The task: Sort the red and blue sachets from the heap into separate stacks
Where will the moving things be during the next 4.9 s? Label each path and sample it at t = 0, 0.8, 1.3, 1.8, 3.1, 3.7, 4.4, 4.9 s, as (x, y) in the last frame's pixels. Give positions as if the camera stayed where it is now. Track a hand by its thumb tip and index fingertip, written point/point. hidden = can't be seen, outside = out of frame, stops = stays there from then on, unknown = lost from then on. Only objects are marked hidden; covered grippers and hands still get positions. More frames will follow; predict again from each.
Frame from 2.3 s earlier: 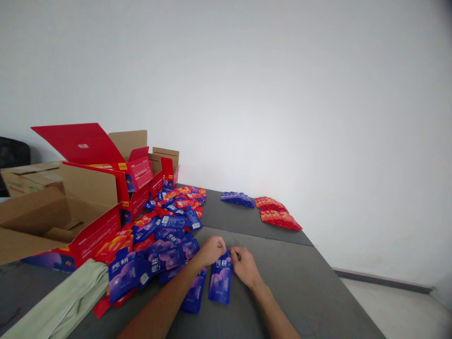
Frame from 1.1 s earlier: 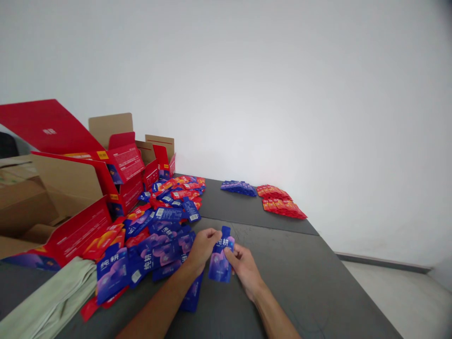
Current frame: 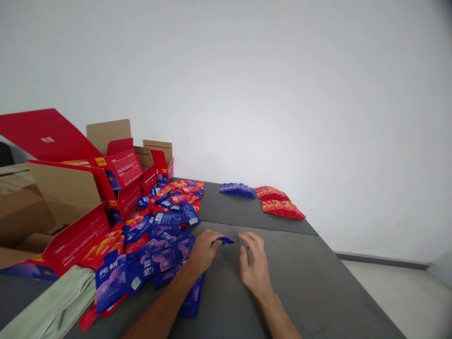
blue sachet: (224, 240) (222, 260) (225, 260) (222, 266) (215, 247) (217, 254) (231, 244) (246, 232)
left hand: (222, 240)/(229, 238) (224, 240)/(222, 251) (225, 242)/(223, 254) (226, 243)/(224, 252) (215, 230)/(216, 237) (219, 234)/(217, 238) (221, 238)/(221, 235) (216, 244)/(222, 242)
right hand: (241, 248)/(238, 237) (232, 248)/(227, 247) (233, 249)/(231, 255) (231, 252)/(231, 260) (225, 260)/(221, 258) (227, 254)/(228, 262) (242, 250)/(241, 251) (257, 238)/(253, 236)

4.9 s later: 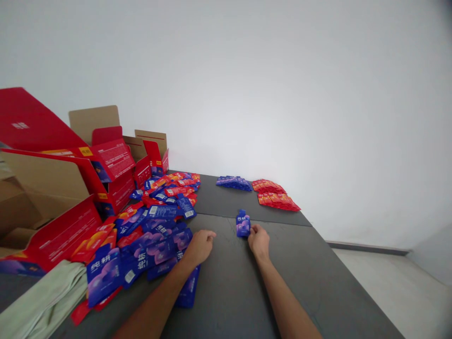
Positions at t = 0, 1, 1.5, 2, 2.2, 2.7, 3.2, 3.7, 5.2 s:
blue sachet: (189, 288) (189, 288) (184, 285) (192, 269) (202, 263) (211, 256) (217, 240) (214, 235) (206, 235)
left hand: (213, 237)/(219, 235) (204, 231)/(212, 228) (195, 251)/(203, 247) (203, 247)/(203, 241) (210, 239)/(208, 238) (208, 246)/(211, 232) (216, 229)/(213, 226) (213, 227)/(213, 231) (211, 227)/(210, 225)
right hand: (253, 229)/(249, 228) (192, 274)/(193, 257) (202, 270)/(199, 254) (207, 259)/(207, 248) (207, 259)/(212, 246) (215, 260)/(217, 240) (224, 234)/(227, 235) (220, 243)/(217, 234) (218, 249)/(212, 240)

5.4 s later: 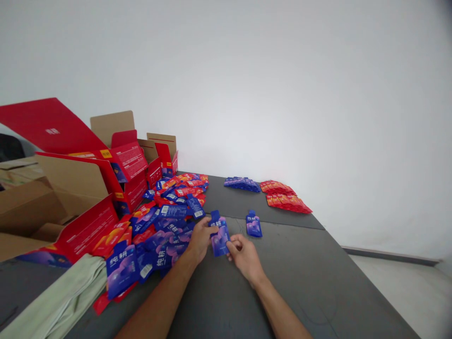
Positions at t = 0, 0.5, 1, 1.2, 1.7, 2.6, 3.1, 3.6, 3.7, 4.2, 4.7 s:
blue sachet: (220, 235) (237, 227) (246, 222) stops
blue sachet: hidden (190, 236) (190, 236) (190, 236) (190, 236) (190, 236) (186, 235) (212, 234) (215, 235) (233, 227) (225, 235)
left hand: (220, 226)/(218, 222) (235, 233)/(231, 228) (244, 225)/(246, 222) (249, 229)/(250, 223) (250, 233)/(255, 226) (234, 240)/(237, 229) (204, 239)/(203, 230) (223, 250)/(236, 231) (225, 252)/(239, 232) (220, 226)/(219, 221) (225, 230)/(225, 234)
right hand: (229, 241)/(229, 243) (243, 231)/(242, 234) (261, 237)/(255, 227) (262, 237)/(256, 227) (260, 235)/(259, 227) (248, 239)/(244, 227) (229, 250)/(221, 239) (229, 247)/(228, 231) (229, 245)/(228, 231) (236, 236)/(236, 231) (230, 236)/(228, 239)

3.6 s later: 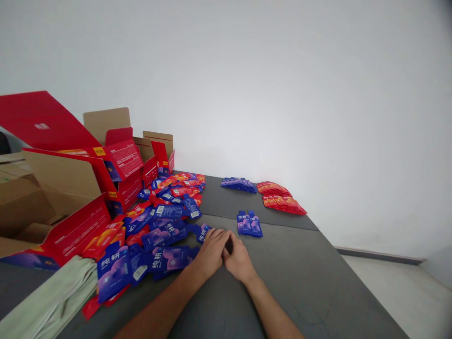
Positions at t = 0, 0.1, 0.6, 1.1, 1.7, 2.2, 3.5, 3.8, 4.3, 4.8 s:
blue sachet: (208, 235) (211, 236) (229, 229) (221, 236) (216, 250) (222, 238) (241, 221) (241, 221) (241, 221) (237, 222)
left hand: (219, 251)/(232, 232) (221, 253)/(236, 233) (216, 227)/(216, 222) (221, 231)/(221, 235) (218, 229)/(217, 234) (223, 238)/(224, 245) (239, 229)/(242, 224) (238, 231)/(243, 224) (240, 233)/(244, 223) (213, 251)/(215, 244)
right hand: (225, 248)/(224, 232) (225, 247)/(224, 232) (232, 237)/(232, 232) (227, 237)/(225, 240) (221, 244)/(218, 258) (224, 240)/(221, 250) (254, 237)/(248, 226) (256, 238)/(249, 226) (256, 237)/(250, 224) (238, 239)/(231, 233)

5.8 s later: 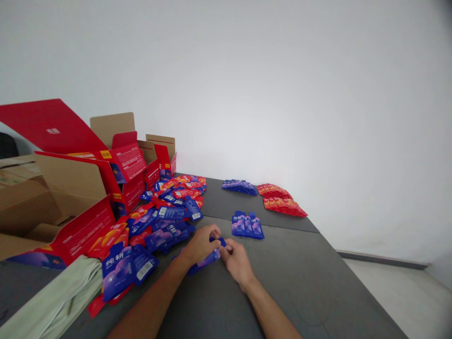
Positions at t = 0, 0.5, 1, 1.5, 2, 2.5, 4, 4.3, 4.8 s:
blue sachet: (210, 254) (219, 235) (219, 236) (221, 241) (221, 238) (217, 239) (228, 223) (230, 222) (231, 222)
blue sachet: (189, 265) (197, 276) stops
left hand: (217, 243)/(221, 236) (221, 238)/(217, 233) (220, 230)/(219, 233) (219, 228)/(221, 235) (222, 240)/(226, 242) (216, 228)/(218, 234) (226, 235)/(227, 225) (228, 231)/(233, 225) (228, 234)/(232, 225)
right hand: (220, 246)/(218, 248) (229, 237)/(227, 242) (231, 235)/(227, 233) (226, 243)/(222, 236) (228, 240)/(225, 241) (225, 247)/(218, 244) (244, 235)/(242, 228) (249, 236)/(245, 226) (248, 236)/(244, 227)

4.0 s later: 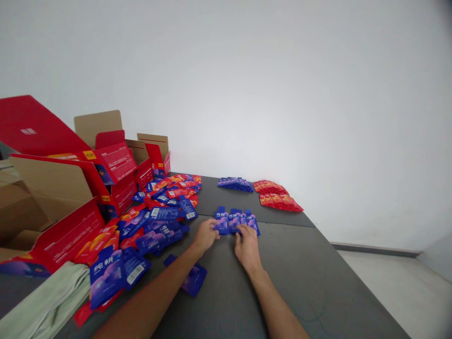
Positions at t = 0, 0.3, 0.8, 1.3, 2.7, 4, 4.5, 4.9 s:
blue sachet: (191, 278) (191, 278) (191, 278) (191, 278) (216, 240) (208, 244) (214, 255) (213, 227)
left hand: (221, 234)/(221, 224) (223, 230)/(228, 224) (223, 232)/(227, 223) (229, 232)/(229, 222) (197, 225)/(198, 221) (208, 224)/(207, 234) (216, 236)/(213, 241) (214, 228)/(209, 225)
right hand: (239, 233)/(236, 226) (244, 234)/(240, 224) (243, 234)/(239, 225) (245, 235)/(240, 225) (217, 246)/(219, 241) (209, 257)/(214, 260) (220, 238)/(221, 248) (232, 236)/(231, 228)

